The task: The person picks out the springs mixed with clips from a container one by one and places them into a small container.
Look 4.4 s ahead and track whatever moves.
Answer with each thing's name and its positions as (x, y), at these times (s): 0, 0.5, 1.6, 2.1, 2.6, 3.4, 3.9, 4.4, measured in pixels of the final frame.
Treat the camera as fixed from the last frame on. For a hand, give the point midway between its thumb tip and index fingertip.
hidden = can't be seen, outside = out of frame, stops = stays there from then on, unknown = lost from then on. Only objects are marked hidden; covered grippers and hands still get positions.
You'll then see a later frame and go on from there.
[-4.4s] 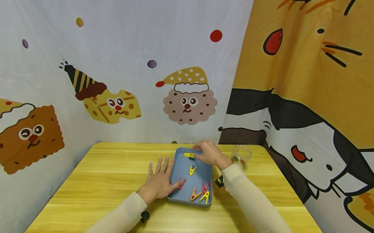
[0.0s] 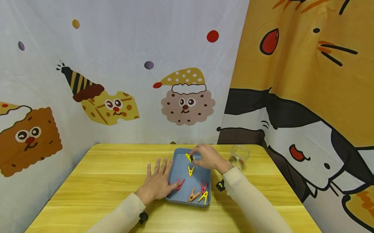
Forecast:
small black spring: (192, 158) (196, 156) (205, 153) (213, 149) (222, 148) (230, 146) (236, 146) hidden
right hand: (193, 159) (196, 158) (205, 154) (214, 151) (222, 149) (231, 147) (237, 147) unknown

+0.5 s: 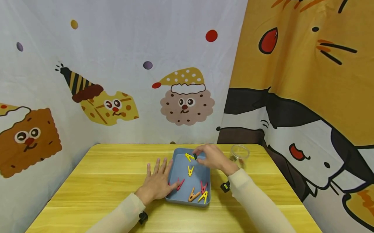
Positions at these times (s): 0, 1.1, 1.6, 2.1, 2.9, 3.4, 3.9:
small black spring: (195, 156) (204, 153) (213, 149) (221, 147) (230, 146) (236, 146) hidden
right hand: (195, 158) (205, 154) (213, 150) (222, 148) (231, 146) (237, 147) unknown

